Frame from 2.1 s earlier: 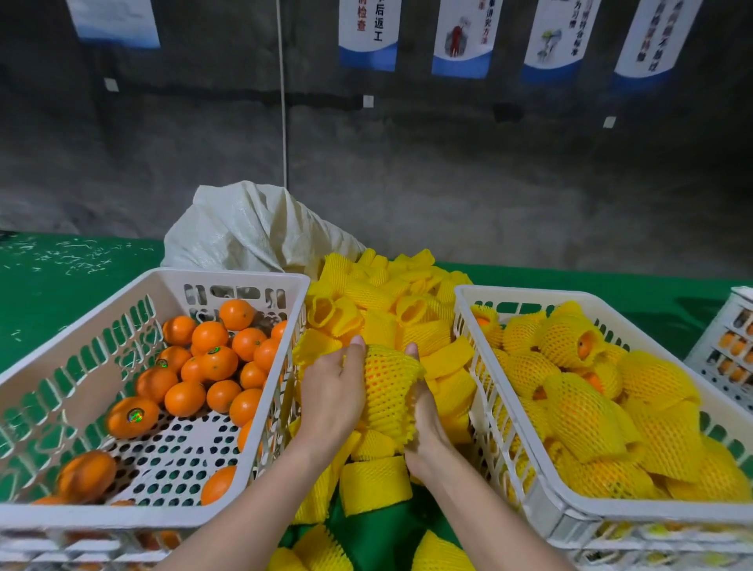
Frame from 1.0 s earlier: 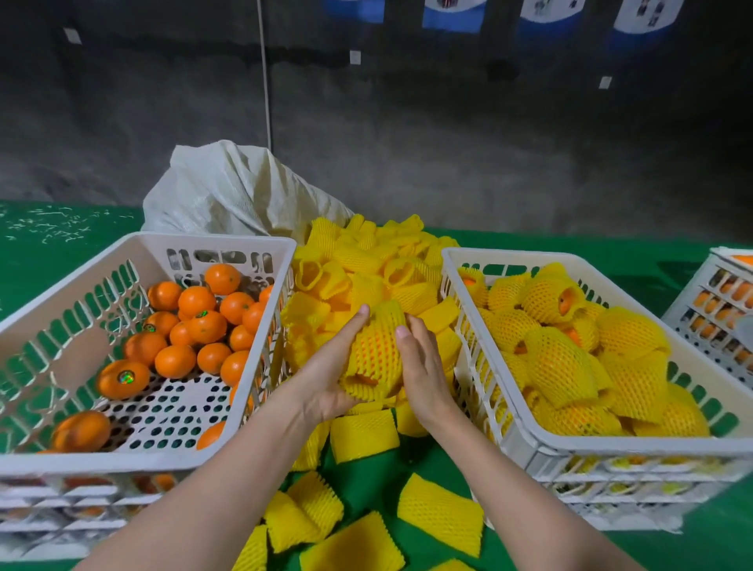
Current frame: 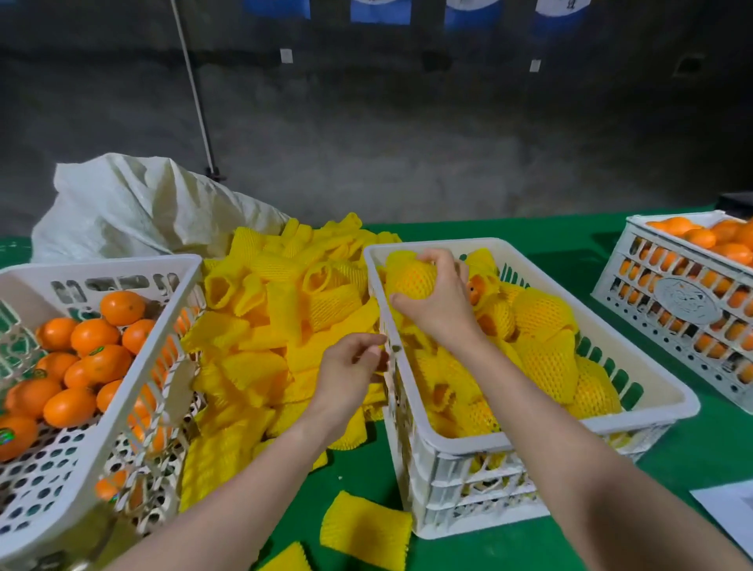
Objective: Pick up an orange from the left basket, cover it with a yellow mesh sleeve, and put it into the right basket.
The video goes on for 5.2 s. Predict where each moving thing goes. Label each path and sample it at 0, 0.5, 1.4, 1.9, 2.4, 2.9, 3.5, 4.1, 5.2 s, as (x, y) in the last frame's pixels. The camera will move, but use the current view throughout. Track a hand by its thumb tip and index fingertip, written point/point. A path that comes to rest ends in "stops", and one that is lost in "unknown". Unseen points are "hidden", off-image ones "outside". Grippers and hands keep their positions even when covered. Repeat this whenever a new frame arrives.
orange in yellow mesh sleeve: (414, 281) (406, 305) (412, 307) stops
orange: outside outside outside outside outside outside outside (4, 348) (221, 372)
yellow mesh sleeve: hidden hidden (225, 388) (175, 329) outside outside outside outside (229, 378)
left hand: (370, 342)/(384, 339) (404, 349)/(407, 332) (125, 362)/(131, 356) (135, 341)/(127, 299) outside outside (9, 470)/(15, 456) outside/(59, 326) (177, 327)/(243, 324)
right hand: (390, 295)/(414, 257) (405, 330)/(395, 287) (251, 406)/(239, 372) (198, 328)/(200, 303) outside/(5, 348) outside outside outside (240, 320)/(250, 337)

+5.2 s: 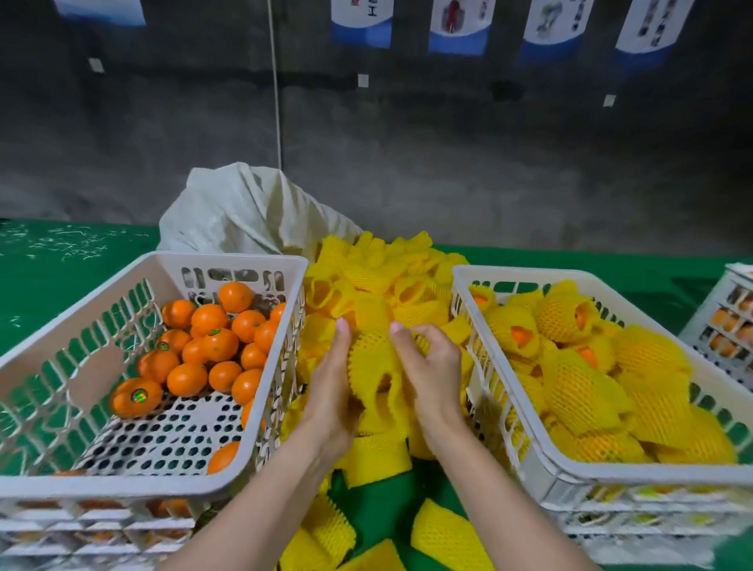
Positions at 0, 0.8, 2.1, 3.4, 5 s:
orange: (374, 365) (395, 382) (392, 410) hidden (494, 301)
yellow mesh sleeve: (375, 371) (391, 383) (392, 402) (512, 277) (492, 292)
left hand: (344, 320)/(380, 325) (365, 328)/(371, 339) (395, 354)/(417, 374) (530, 358)/(534, 328) (266, 303)/(271, 289)
right hand: (391, 321)/(397, 337) (417, 337)/(393, 354) (406, 363)/(417, 384) (516, 287)/(515, 260) (322, 293)/(317, 280)

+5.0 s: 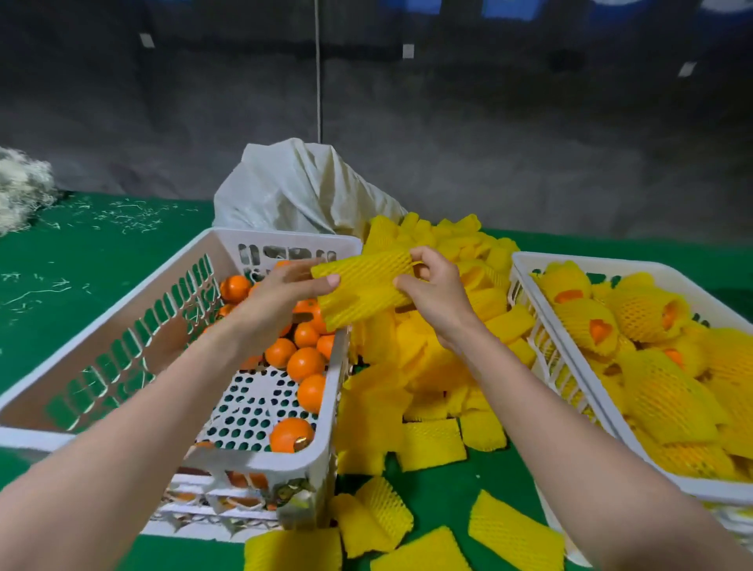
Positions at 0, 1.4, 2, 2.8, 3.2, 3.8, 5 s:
orange: hidden hidden (253, 291) (295, 308) (329, 297) (363, 324) (386, 324)
yellow mesh sleeve: (364, 286) (250, 314) (269, 352) (344, 376) (356, 342) (370, 329) (382, 324)
left hand: (343, 286)/(342, 270) (269, 326)/(285, 329) (279, 305)/(288, 274) (335, 343)/(324, 283) (351, 297)/(341, 267) (315, 267)/(366, 283) (343, 269)/(347, 317)
right hand: (394, 277)/(391, 263) (282, 285)/(282, 284) (302, 306)/(290, 305) (326, 305)/(331, 313) (373, 281)/(372, 297) (382, 264)/(398, 305) (396, 281)/(362, 289)

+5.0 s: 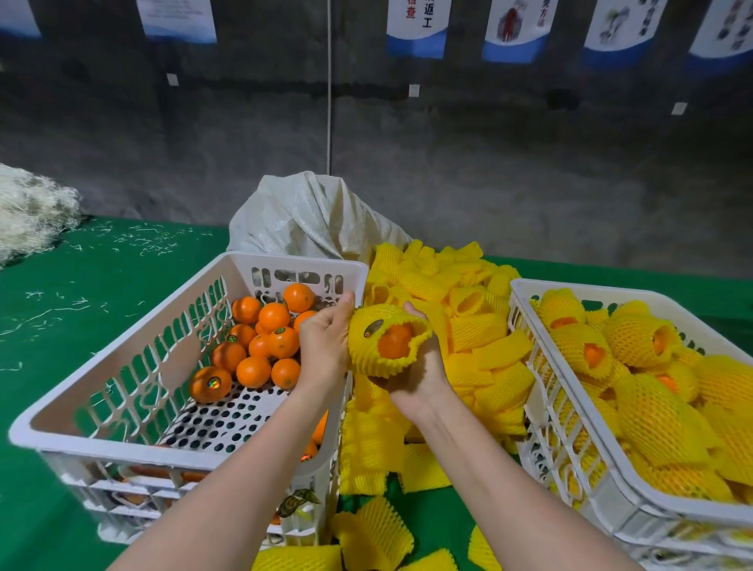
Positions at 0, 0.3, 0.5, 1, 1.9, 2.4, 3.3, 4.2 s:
orange: (388, 340) (387, 348) (390, 352) (432, 355) (696, 367) (705, 324) (711, 350) (711, 350)
yellow mesh sleeve: (385, 340) (387, 343) (390, 345) (432, 355) (696, 367) (705, 322) (710, 350) (710, 350)
yellow mesh sleeve: (424, 467) (424, 467) (424, 467) (424, 467) (424, 467) (424, 467) (424, 467) (432, 377)
left hand: (351, 291)/(353, 335) (361, 300)/(375, 343) (368, 296)/(378, 336) (417, 305)/(459, 325) (602, 380)/(610, 375) (664, 396)/(640, 372) (521, 338)/(531, 348) (431, 380)/(421, 351)
right hand: (398, 303)/(368, 311) (397, 306)/(372, 315) (400, 309)/(372, 315) (447, 338)/(452, 303) (658, 359)/(701, 331) (684, 316)/(719, 302) (565, 348)/(559, 329) (444, 350)/(425, 337)

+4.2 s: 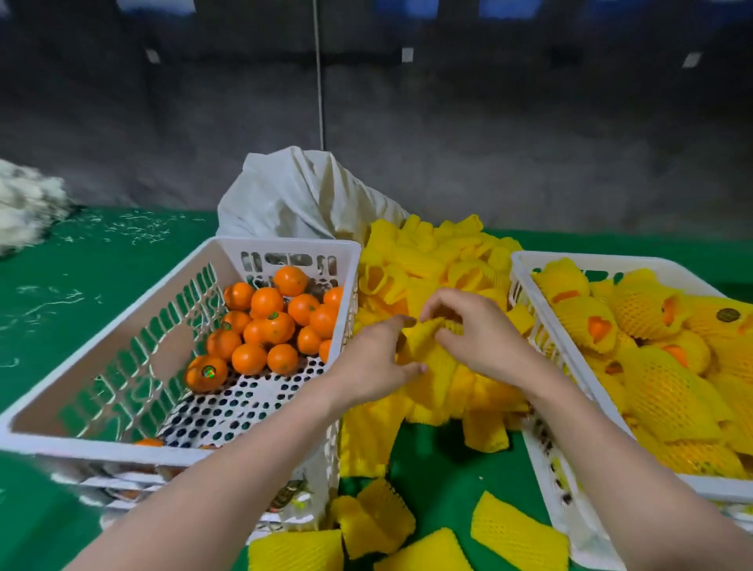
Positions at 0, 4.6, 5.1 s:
orange: hidden (443, 319) (433, 332)
yellow mesh sleeve: (429, 359) (435, 324) (428, 333)
left hand: (426, 364)/(416, 334) (393, 278)/(402, 291) unknown

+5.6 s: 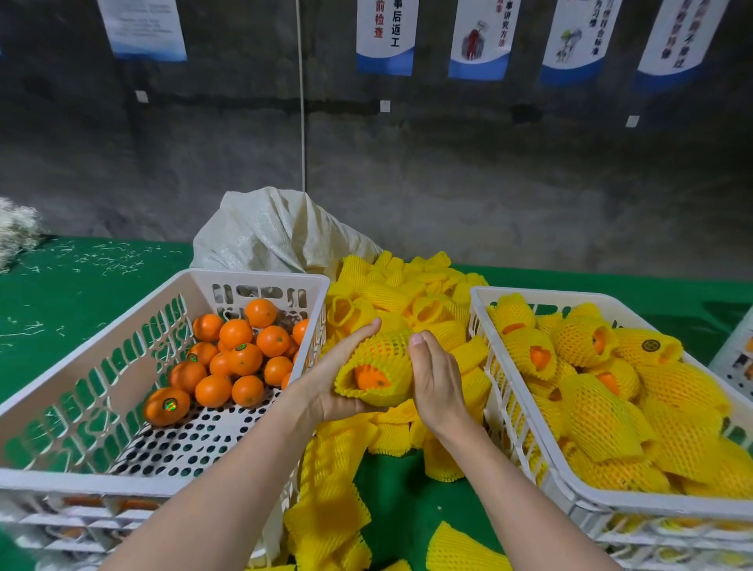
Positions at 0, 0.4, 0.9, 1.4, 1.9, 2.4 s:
orange: (374, 371) (378, 377) (375, 381) (406, 380) (537, 367) (550, 292)
yellow mesh sleeve: (376, 369) (379, 373) (376, 376) (404, 371) (530, 358) (558, 290)
left hand: (382, 327)/(393, 350) (390, 330)/(410, 362) (390, 331)/(408, 356) (381, 316)/(395, 340) (487, 363)/(489, 356) (574, 372)/(553, 350)
right hand: (409, 333)/(396, 354) (416, 338)/(415, 362) (408, 337)/(409, 347) (376, 404)/(402, 335) (510, 383)/(535, 334) (543, 303)/(547, 273)

